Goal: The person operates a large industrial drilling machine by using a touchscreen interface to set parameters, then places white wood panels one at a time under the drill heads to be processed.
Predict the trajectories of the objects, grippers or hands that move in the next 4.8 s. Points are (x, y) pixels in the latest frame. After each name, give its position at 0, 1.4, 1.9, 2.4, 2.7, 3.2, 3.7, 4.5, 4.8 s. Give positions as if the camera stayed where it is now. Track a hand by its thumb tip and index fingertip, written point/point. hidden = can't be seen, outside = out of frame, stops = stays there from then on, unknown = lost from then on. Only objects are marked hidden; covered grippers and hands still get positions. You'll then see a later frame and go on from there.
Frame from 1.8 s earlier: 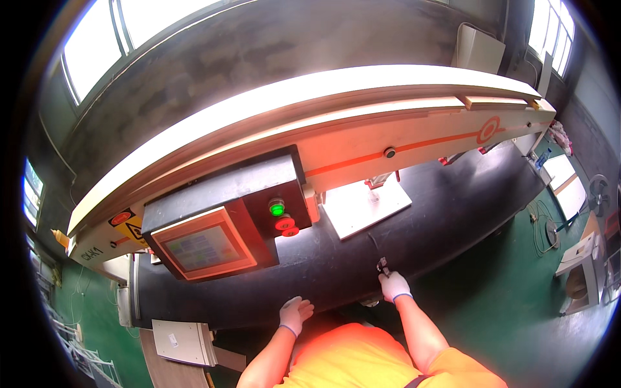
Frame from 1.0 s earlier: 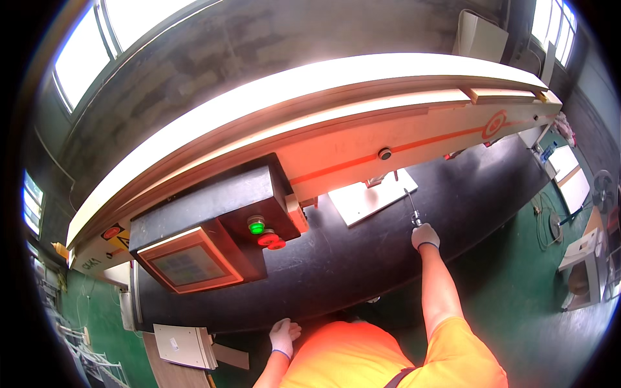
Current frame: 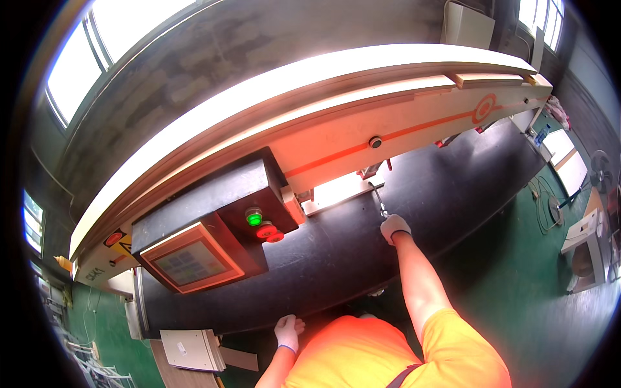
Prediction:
air blow gun: (383, 210) (386, 222) (388, 213) (391, 214) (366, 232) (362, 234) (373, 219) (356, 264) (335, 292)
left hand: (292, 316)/(293, 316) (297, 342)/(299, 342) (297, 365)/(301, 369) (295, 345)/(296, 345) (301, 351)/(304, 353) (295, 350)/(299, 355) (301, 353)/(303, 354) (212, 303)/(209, 301) (202, 281)/(197, 277)
right hand: (387, 226)/(387, 228) (379, 233)/(380, 237) (383, 225)/(384, 228) (384, 226)/(383, 231) (365, 246)/(365, 250) (360, 245)/(362, 253) (370, 231)/(370, 241) (353, 276)/(359, 283) (336, 303)/(344, 312)

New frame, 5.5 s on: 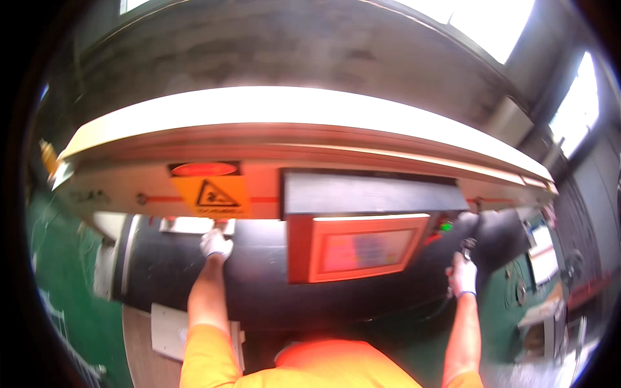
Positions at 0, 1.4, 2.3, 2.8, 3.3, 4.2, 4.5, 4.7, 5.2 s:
air blow gun: (468, 247) (349, 300) (331, 317) (347, 322) (346, 320) (338, 316) (369, 317) (382, 327) (388, 331)
white wood panel: (194, 226) (246, 254) (214, 246) (196, 230) stops
left hand: (229, 241)/(218, 235) (256, 287)/(252, 279) (224, 262)/(220, 253) (200, 237)/(201, 238) (204, 233)/(194, 224) (239, 331)/(226, 323) (219, 332)/(208, 324) (218, 331)/(207, 325) (215, 327)/(207, 324)
right hand: (458, 256)/(454, 266) (350, 314)/(359, 318) (331, 330)/(343, 326) (347, 335)/(360, 334) (348, 332)/(360, 330) (341, 328)/(350, 328) (368, 328)/(372, 333) (378, 337)/(379, 342) (382, 340)/(379, 344)

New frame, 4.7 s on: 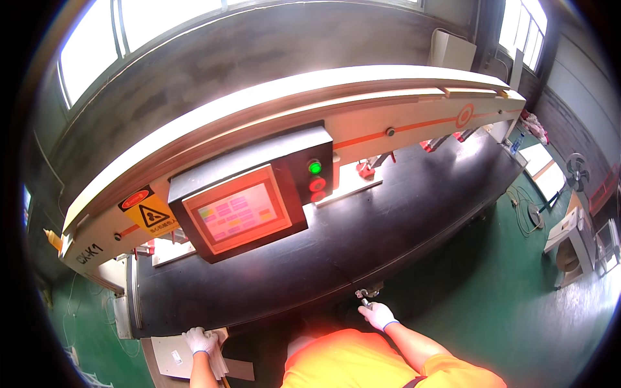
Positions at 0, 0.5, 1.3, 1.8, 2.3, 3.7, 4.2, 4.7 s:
air blow gun: (363, 298) (373, 301) (423, 351) (480, 362) (512, 305) (532, 225) (543, 205) hidden
left hand: (213, 335)/(205, 333) (210, 332)/(204, 331) (243, 335)/(230, 325) (464, 380)/(464, 370) (504, 320)/(504, 317) (532, 232)/(533, 231) (546, 209)/(543, 214) (556, 203)/(554, 208)
right hand: (360, 309)/(366, 314) (368, 311)/(371, 317) (417, 359)/(420, 360) (477, 373)/(471, 372) (547, 336)/(545, 334) (587, 222)/(586, 223) (592, 182)/(592, 183) (580, 171)/(579, 171)

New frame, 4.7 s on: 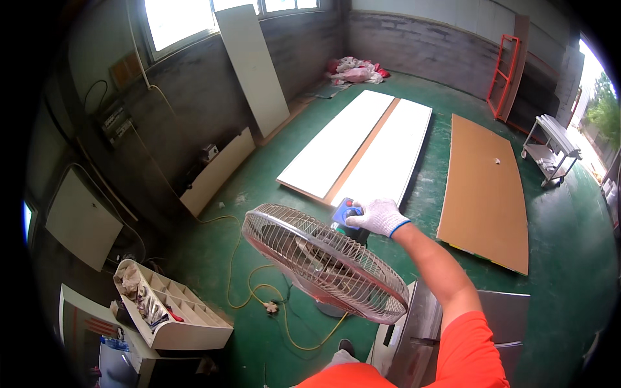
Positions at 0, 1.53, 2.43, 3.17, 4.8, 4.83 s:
left hand: (269, 375)/(271, 383) outside unknown
right hand: (353, 221)/(358, 213) (363, 342)/(366, 338) unknown

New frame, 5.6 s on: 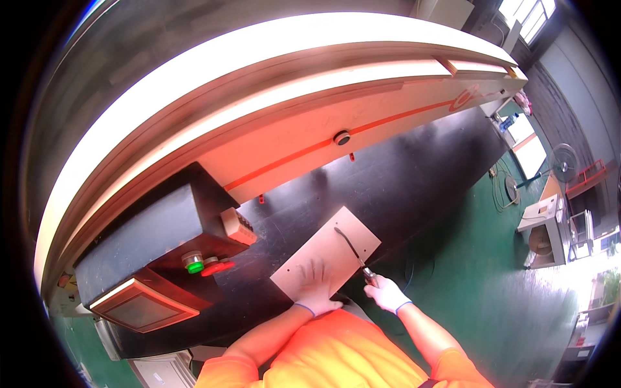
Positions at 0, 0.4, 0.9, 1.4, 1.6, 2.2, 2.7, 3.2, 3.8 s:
air blow gun: (368, 274) (364, 264) (388, 270) (372, 204) (376, 219) (264, 314) (206, 294) (160, 265) (202, 332)
white wood panel: (326, 257) (303, 207) (298, 182) (294, 189) stops
white wood panel: (121, 266) (121, 266) (121, 266) (121, 266) (121, 266) (121, 266) (121, 266) (121, 266) (147, 335)
white wood panel: (163, 376) (163, 376) (163, 376) (163, 376) (163, 376) (163, 376) (167, 382) outside outside
stack of white wood panels: (168, 374) (168, 374) (168, 374) (168, 374) (168, 374) (168, 374) (171, 381) outside outside
left hand: (335, 289)/(322, 260) (297, 239)/(295, 215) (285, 195)/(282, 178) (283, 286)/(275, 276) (285, 305)/(274, 298) (206, 378)/(212, 374) outside/(198, 387) outside (207, 369)/(217, 366)
right hand: (365, 289)/(368, 285) (364, 278)/(368, 283) (386, 283)/(390, 278) (374, 224)/(380, 223) (366, 239)/(368, 242) (278, 324)/(288, 320) (214, 303)/(221, 296) (171, 271)/(172, 264) (207, 335)/(212, 323)

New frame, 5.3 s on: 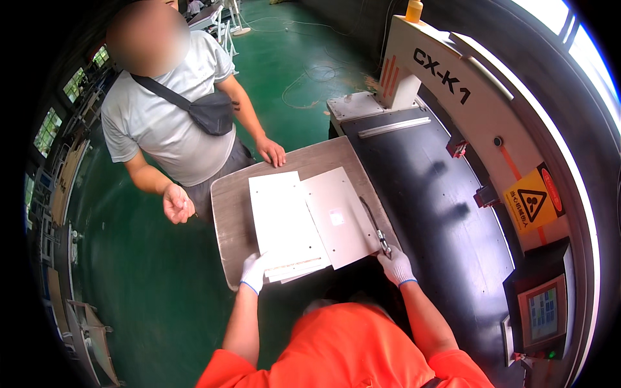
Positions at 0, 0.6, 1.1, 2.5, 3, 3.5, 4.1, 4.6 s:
air blow gun: (381, 241) (428, 284) (435, 288) (429, 311) (448, 305) (449, 307) (418, 360) (428, 353)
white wood panel: (340, 216) (316, 206) stops
white wood panel: (285, 221) (357, 210) (376, 207) (462, 180) stops
stack of white wood panels: (288, 228) (353, 221) (360, 218) stops
left hand: (270, 251)/(273, 253) (344, 245)/(345, 240) (371, 245)/(357, 218) (455, 227)/(455, 214) (372, 313)/(369, 305) (369, 336)/(365, 325) (361, 252)/(364, 258) (354, 254)/(355, 256)
right hand: (381, 256)/(385, 253) (422, 292)/(423, 296) (432, 297)/(434, 298) (424, 317)/(421, 326) (440, 313)/(436, 318) (440, 314)/(437, 319) (409, 366)/(408, 371) (420, 360)/(419, 365)

